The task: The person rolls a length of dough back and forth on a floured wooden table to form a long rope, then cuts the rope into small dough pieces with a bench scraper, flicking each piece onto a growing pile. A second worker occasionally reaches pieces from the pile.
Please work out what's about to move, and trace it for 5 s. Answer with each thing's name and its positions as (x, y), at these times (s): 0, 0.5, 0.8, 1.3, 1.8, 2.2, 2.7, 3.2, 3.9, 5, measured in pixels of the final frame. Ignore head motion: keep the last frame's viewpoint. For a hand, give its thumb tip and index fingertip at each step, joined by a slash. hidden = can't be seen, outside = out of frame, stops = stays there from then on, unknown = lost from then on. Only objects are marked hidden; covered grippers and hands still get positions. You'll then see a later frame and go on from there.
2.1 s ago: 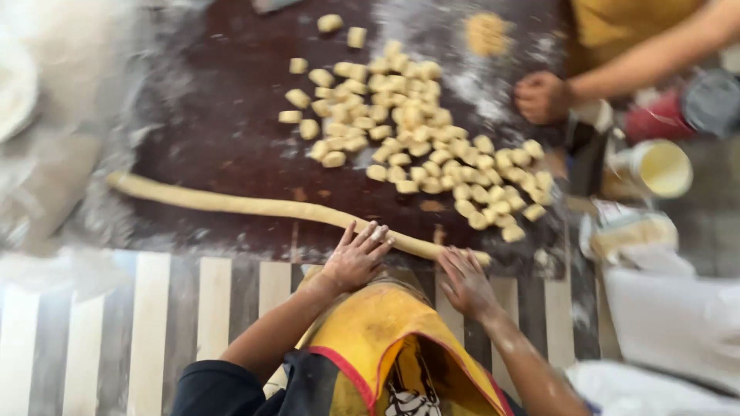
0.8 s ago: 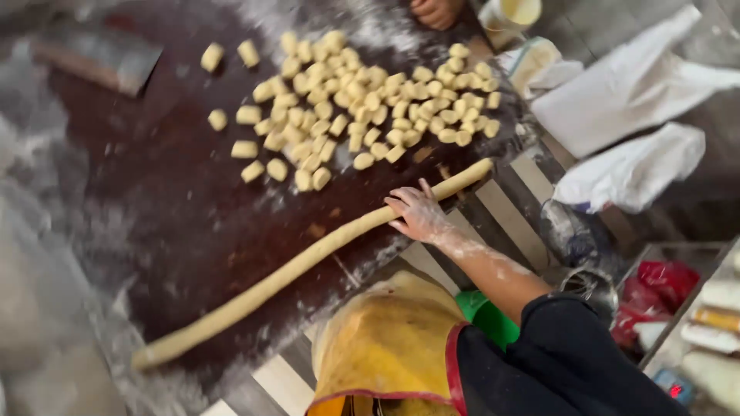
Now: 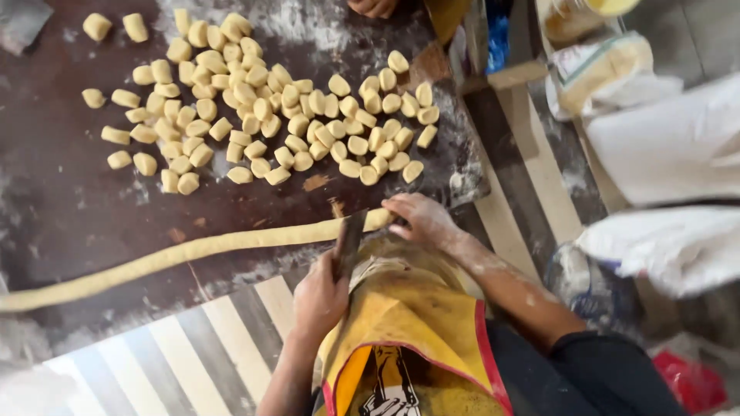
long dough rope: (197, 248) (212, 252) (200, 257) (168, 261) stops
metal bench scraper: (348, 243) (388, 223) (389, 218) (366, 242) (365, 237) (359, 232) (360, 230) (370, 229) (371, 221) (356, 220)
left hand: (342, 274)/(334, 253) (395, 254)/(373, 228) (398, 252)/(375, 228) (379, 266)/(348, 250) (370, 262)/(349, 239) (362, 261)/(343, 234) (369, 259)/(343, 239) (379, 249)/(351, 233) (380, 253)/(352, 212) (380, 259)/(347, 217)
right hand: (392, 233)/(384, 205) (399, 225)/(391, 203) (399, 220)/(388, 203) (410, 199)/(401, 191) (414, 192)/(403, 188) (424, 173)/(417, 168) (400, 85)/(400, 56) (413, 219)/(395, 193) (390, 213)/(384, 194) (380, 211)/(379, 201)

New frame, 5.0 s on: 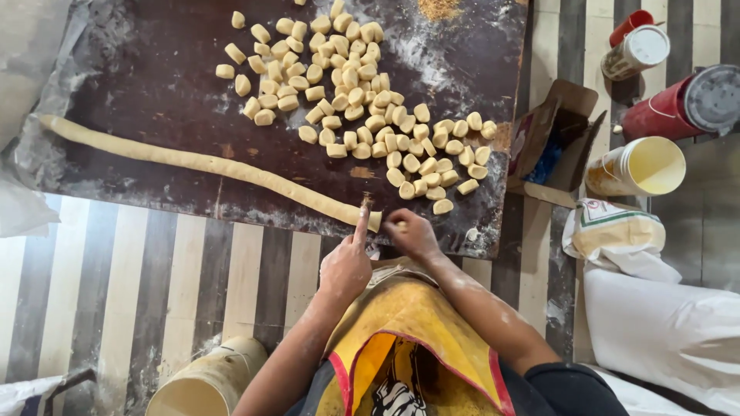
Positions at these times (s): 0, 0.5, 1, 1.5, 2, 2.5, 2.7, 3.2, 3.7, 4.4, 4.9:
long dough rope: (206, 163) (206, 163) (206, 163) (206, 163) (207, 153) (193, 152) (193, 152) (193, 152) (193, 152) (155, 139) (178, 145)
metal bench scraper: (365, 215) (364, 223) (353, 212) (367, 208) (350, 211) (337, 206) (339, 205) (339, 194) (324, 202) (323, 181) (329, 191)
left hand: (366, 258)/(360, 208) (363, 252)/(351, 208) (349, 239)/(334, 199) (360, 239)/(352, 193) (346, 245)/(336, 197) (335, 240)/(321, 192) (332, 239)/(327, 189) (338, 224)/(324, 180) (323, 226)/(305, 194) (316, 210)/(314, 161) (318, 222)/(322, 174)
right hand: (386, 224)/(390, 217) (422, 219)/(416, 220) (452, 211)/(453, 201) (367, 229)/(370, 203) (359, 224)/(366, 205) (379, 216)/(368, 208) (353, 211)/(359, 203) (399, 220)/(401, 211) (419, 218)/(420, 204) (328, 222)/(332, 193) (334, 221)/(338, 192)

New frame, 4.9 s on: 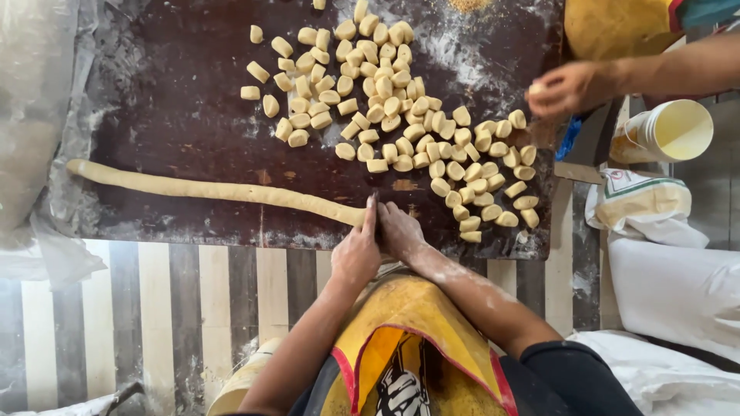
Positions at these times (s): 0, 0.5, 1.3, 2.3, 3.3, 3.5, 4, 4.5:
long dough rope: (220, 191) (208, 189) (208, 189) (210, 184) (188, 190) (188, 190) (188, 190) (196, 187)
metal bench scraper: (375, 215) (361, 219) (332, 217) (342, 208) (328, 191) (314, 198) (312, 206) (327, 201)
left hand: (367, 247)/(365, 198) (356, 253)/(353, 202) (331, 246)/(313, 205) (338, 241)/(333, 189) (327, 218)/(323, 170) (312, 225)/(302, 182) (308, 228)/(287, 193) (319, 231)/(320, 182)
right hand: (377, 240)/(377, 211) (379, 223)/(379, 222) (416, 197)/(417, 185) (350, 215)/(357, 196) (353, 216)/(361, 205) (413, 219)/(409, 205) (405, 207)/(403, 195) (335, 213)/(333, 189)

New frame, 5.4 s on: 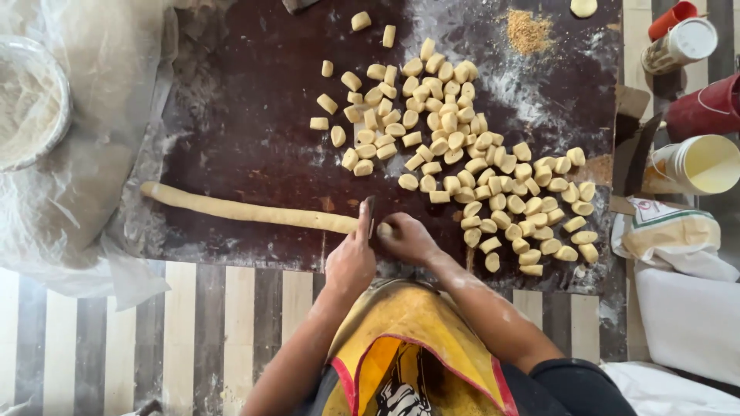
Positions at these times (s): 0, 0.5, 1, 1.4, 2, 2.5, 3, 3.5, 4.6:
long dough rope: (250, 213) (249, 209) (236, 204) (253, 206) (246, 210) (237, 207) (208, 201) (208, 201) (236, 199)
metal bench scraper: (370, 217) (366, 204) (339, 221) (367, 209) (353, 202) (338, 214) (320, 211) (310, 215) (337, 196)
left hand: (364, 249)/(360, 200) (361, 232)/(359, 186) (336, 254)/(320, 207) (359, 237)/(357, 191) (352, 228)/(344, 180) (336, 248)/(329, 199) (321, 241)/(307, 198) (309, 242)/(292, 214) (334, 227)/(327, 181)
right hand: (380, 232)/(385, 221) (369, 230)/(374, 213) (383, 205)/(385, 195) (367, 228)/(372, 207) (362, 224)/(361, 196) (342, 227)/(350, 197) (415, 217)/(409, 207) (444, 222)/(457, 210) (351, 225)/(351, 203)

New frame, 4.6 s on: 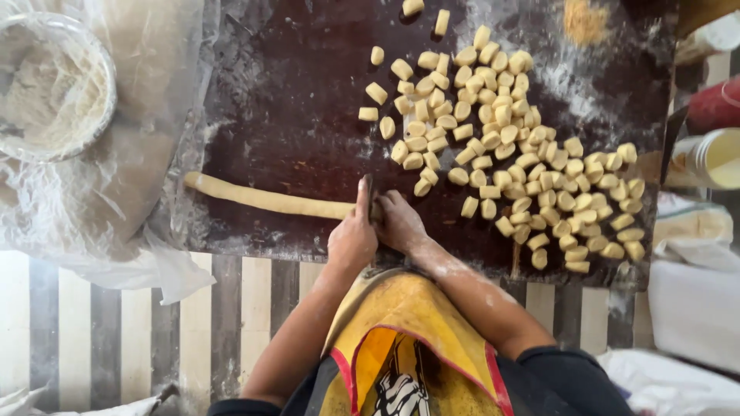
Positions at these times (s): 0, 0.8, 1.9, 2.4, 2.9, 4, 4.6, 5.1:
long dough rope: (273, 201) (246, 197) (246, 197) (258, 196) (252, 196) (241, 199) stops
metal bench scraper: (369, 196) (335, 211) (327, 208) (340, 201) (322, 206) (302, 198) (295, 206) (290, 196)
left hand: (366, 228)/(359, 181) (337, 247)/(324, 198) (321, 237)/(304, 196) (336, 233)/(327, 183) (321, 240)/(311, 189) (305, 228)/(290, 180) (293, 235)/(271, 194) (291, 222)/(272, 175)
right hand: (377, 224)/(378, 202) (373, 216)/(367, 204) (454, 210)/(456, 191) (344, 220)/(342, 188) (335, 214)/(335, 191) (354, 166)/(352, 153) (325, 230)/(323, 195) (322, 204)/(325, 193)

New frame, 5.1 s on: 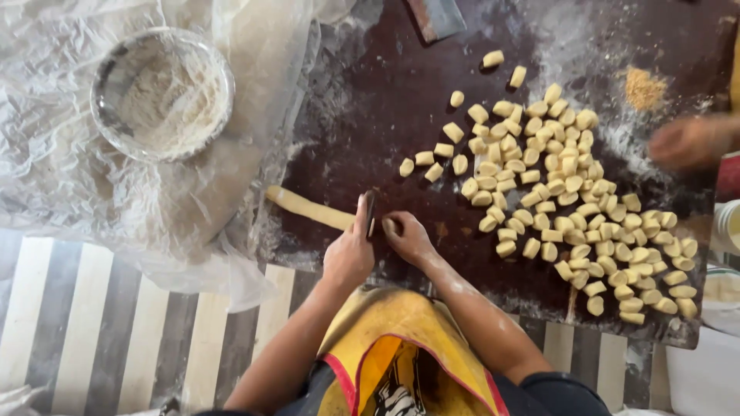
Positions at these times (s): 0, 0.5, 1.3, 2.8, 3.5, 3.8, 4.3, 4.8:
long dough rope: (310, 209) (310, 203) (291, 196) (291, 196) (291, 196) (286, 192) (303, 189) (303, 189)
metal bench scraper: (369, 213) (364, 199) (336, 223) (323, 207) (319, 209) (323, 184) (329, 209) (317, 216)
left hand: (364, 236)/(356, 190) (363, 227)/(354, 179) (330, 252)/(321, 207) (323, 241)/(315, 191) (313, 241)/(312, 189) (318, 213)/(314, 170) (325, 233)/(318, 193) (314, 237)/(305, 209)
right hand: (384, 224)/(387, 213) (374, 228)/(381, 205) (420, 199)/(425, 186) (358, 217)/(359, 204) (348, 205)/(350, 201) (324, 214)/(333, 193) (468, 231)/(465, 216) (404, 220)/(401, 208)

